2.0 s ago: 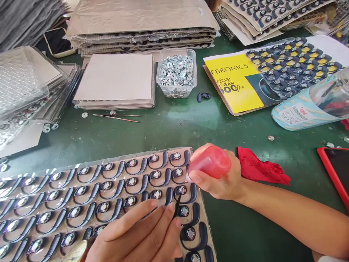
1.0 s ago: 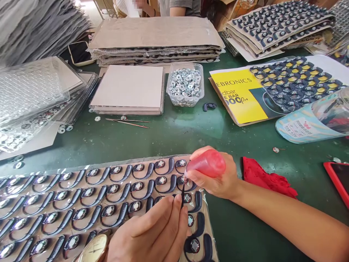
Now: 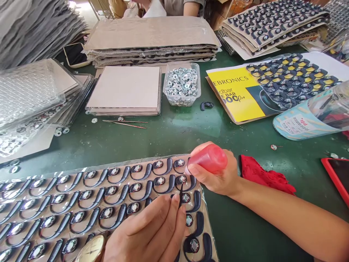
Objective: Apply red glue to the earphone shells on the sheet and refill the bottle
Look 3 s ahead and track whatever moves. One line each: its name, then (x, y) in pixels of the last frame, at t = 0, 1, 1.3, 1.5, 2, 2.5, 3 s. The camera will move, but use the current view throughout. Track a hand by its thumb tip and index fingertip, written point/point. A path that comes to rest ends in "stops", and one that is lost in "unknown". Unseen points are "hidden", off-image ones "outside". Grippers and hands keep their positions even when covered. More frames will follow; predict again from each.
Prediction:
red glue squeeze bottle: (209, 159) (209, 159) (206, 162) (206, 164) (208, 141) (200, 146) (203, 144)
black tweezers: (181, 196) (179, 194) (154, 215) (147, 206) (174, 176) (179, 178) (179, 177)
left hand: (177, 230)/(183, 215) (173, 227)/(184, 213) (164, 203)/(179, 203) (163, 193)/(175, 194) (168, 205)/(179, 189) (176, 220)/(186, 195) (176, 215)/(185, 193)
right hand: (187, 165)/(194, 171) (190, 163)/(197, 172) (187, 170)/(195, 175) (186, 173)/(195, 176) (187, 147)/(194, 153) (180, 152)/(188, 157) (183, 150)/(190, 155)

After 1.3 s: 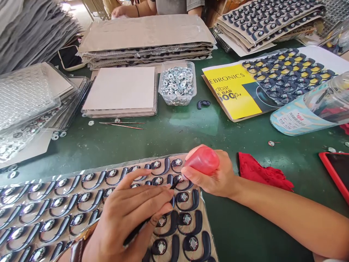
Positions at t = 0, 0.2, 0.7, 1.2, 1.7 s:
red glue squeeze bottle: (202, 161) (201, 163) (203, 140) (195, 145) (199, 143)
black tweezers: (150, 216) (143, 207) (170, 176) (176, 178) (176, 177)
left hand: (160, 204)/(175, 203) (159, 194)/(171, 194) (164, 205)/(176, 189) (172, 220)/(183, 195) (173, 215)/(183, 192)
right hand: (182, 170)/(191, 174) (182, 173)/(191, 175) (182, 147)/(190, 152) (176, 152)/(184, 157) (178, 150)/(186, 155)

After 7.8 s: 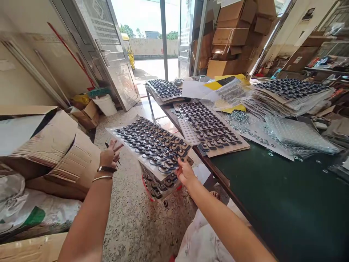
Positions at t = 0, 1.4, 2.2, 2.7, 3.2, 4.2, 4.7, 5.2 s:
black tweezers: (111, 151) (197, 132) hidden hidden (209, 140) (207, 131) (202, 126) (195, 122)
sheet of dark earphone shells: (150, 143) (156, 154) stops
sheet of dark earphone shells: (206, 125) (202, 120) (203, 124) (200, 120) (202, 119) (201, 114) (201, 113) (203, 109)
left hand: (114, 139)/(121, 142) (211, 133)/(210, 136) (214, 157)/(211, 152) (208, 150)/(213, 140) (213, 139)/(209, 139) (214, 127)/(210, 130) (210, 122)/(206, 127) (206, 119)/(201, 126)

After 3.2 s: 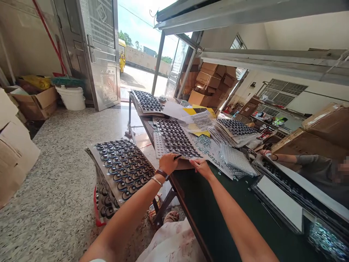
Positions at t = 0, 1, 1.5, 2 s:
black tweezers: (177, 157) (176, 149) (173, 144) (167, 140)
sheet of dark earphone shells: (174, 138) (174, 134) (174, 133) (176, 130)
left hand: (180, 157)/(177, 156) (182, 147)/(179, 149) (180, 142)/(176, 145) (176, 139)/(172, 144)
right hand: (189, 161)/(191, 164) (191, 162)/(190, 157) (193, 161)/(194, 156) unknown

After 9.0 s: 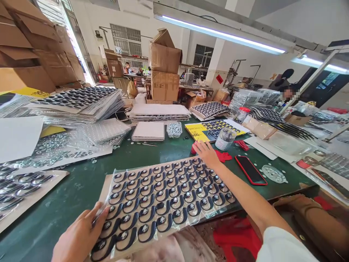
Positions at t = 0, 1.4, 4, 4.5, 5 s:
red glue squeeze bottle: hidden (261, 171) hidden hidden outside
sheet of dark earphone shells: (164, 200) (179, 181) hidden hidden (172, 180)
left hand: (105, 212)/(102, 206) (168, 165)/(173, 161) unknown
right hand: (202, 151)/(196, 145) (252, 169)/(244, 171) outside outside unknown

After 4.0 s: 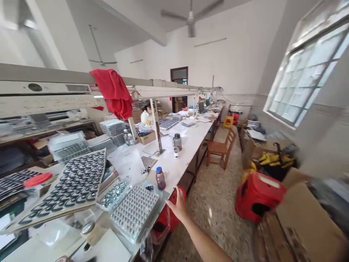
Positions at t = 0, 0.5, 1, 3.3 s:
blue bottle cap: (159, 170) (154, 172) hidden outside
right hand: (168, 200)/(174, 186) (148, 179)/(145, 173) unknown

